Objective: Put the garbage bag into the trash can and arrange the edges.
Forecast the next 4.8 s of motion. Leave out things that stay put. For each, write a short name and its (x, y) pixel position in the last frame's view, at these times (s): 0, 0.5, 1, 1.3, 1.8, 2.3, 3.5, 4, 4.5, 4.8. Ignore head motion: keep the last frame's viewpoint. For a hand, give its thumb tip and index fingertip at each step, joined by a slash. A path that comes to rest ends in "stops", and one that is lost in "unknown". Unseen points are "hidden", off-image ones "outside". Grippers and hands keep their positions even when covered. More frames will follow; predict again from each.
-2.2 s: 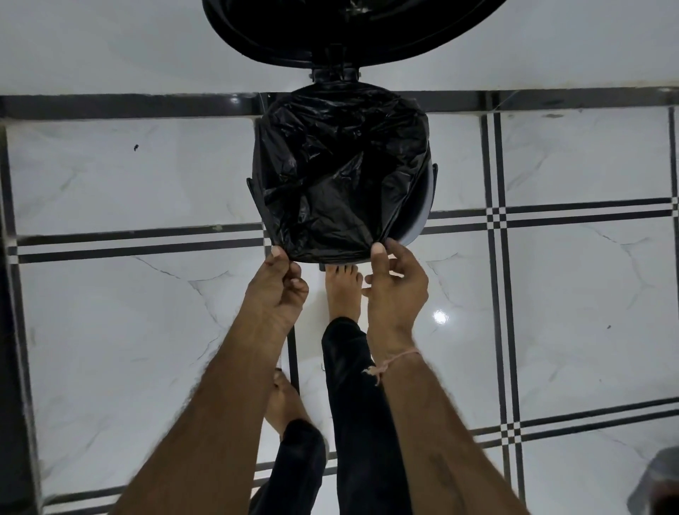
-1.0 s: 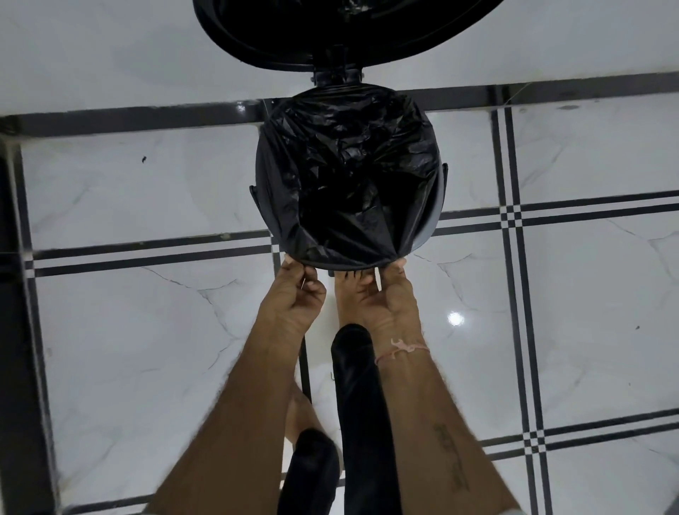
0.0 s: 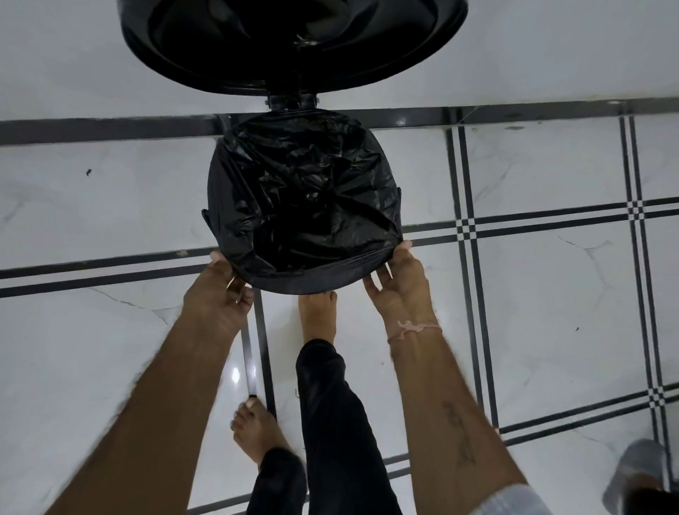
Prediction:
black garbage bag: (304, 201) (301, 201) (306, 201) (303, 200) (305, 202) (305, 203) (305, 200) (310, 194) (306, 211) (295, 211)
left hand: (225, 248)/(234, 250) (220, 239)/(230, 244) (209, 221)/(223, 234) (204, 168)/(217, 185) (223, 127)/(232, 150) (250, 115)/(248, 126) (200, 192)/(215, 207) stops
right hand: (397, 237)/(383, 237) (396, 207)/(382, 219) (398, 200)/(398, 211) (385, 160)/(383, 174) (369, 121)/(364, 142) (341, 111)/(343, 127) (371, 221)/(399, 193) (268, 216)/(272, 201) (257, 168)/(263, 167) (273, 149)/(267, 164)

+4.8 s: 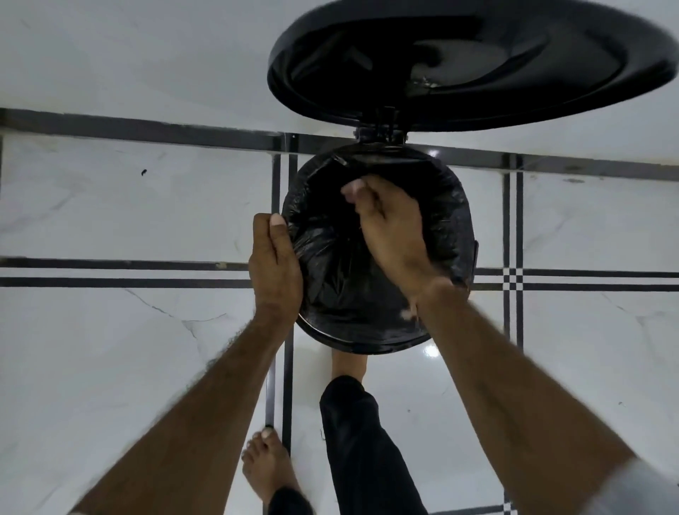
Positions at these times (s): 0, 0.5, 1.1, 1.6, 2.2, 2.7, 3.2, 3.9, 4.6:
black garbage bag: (366, 253) (380, 239) (373, 246) (378, 240) (374, 242) stops
left hand: (274, 218)/(284, 237) (274, 219)/(284, 238) (273, 220)/(283, 239) (272, 219)/(283, 237) (332, 168)/(316, 155) (307, 163)/(300, 176) (307, 166)/(294, 179) (315, 155)/(316, 155) (303, 150)/(310, 175)
right hand: (356, 187)/(342, 198) (326, 242)/(313, 252) (380, 204)/(377, 201) (370, 260)/(367, 269) (415, 192)/(443, 162) (449, 168)/(442, 182) (358, 199)/(358, 192) (441, 157)/(431, 158) (455, 163)/(442, 202)

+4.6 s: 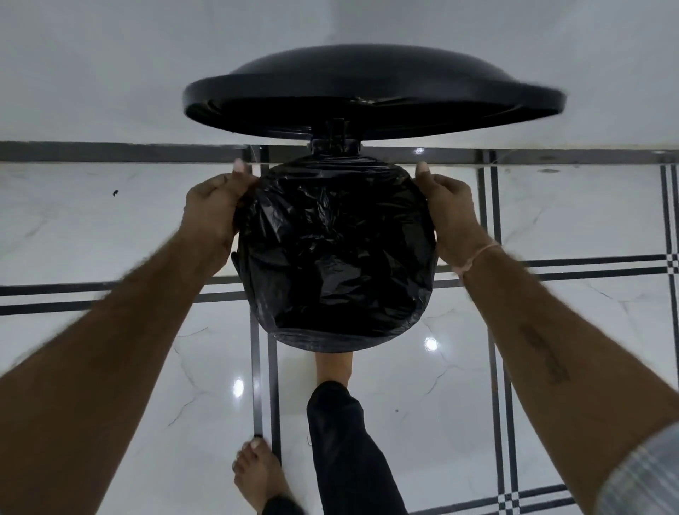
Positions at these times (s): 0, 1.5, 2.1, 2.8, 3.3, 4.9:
left hand: (255, 166)/(266, 189) (250, 278)/(259, 281) (248, 307)/(287, 301) (253, 314)/(283, 299) (250, 313)/(277, 298) (269, 325)/(286, 322)
right hand: (410, 167)/(404, 206) (429, 275)/(410, 279) (413, 316)/(371, 314) (320, 244)/(310, 254) (314, 240)/(305, 242) (411, 327)/(397, 322)

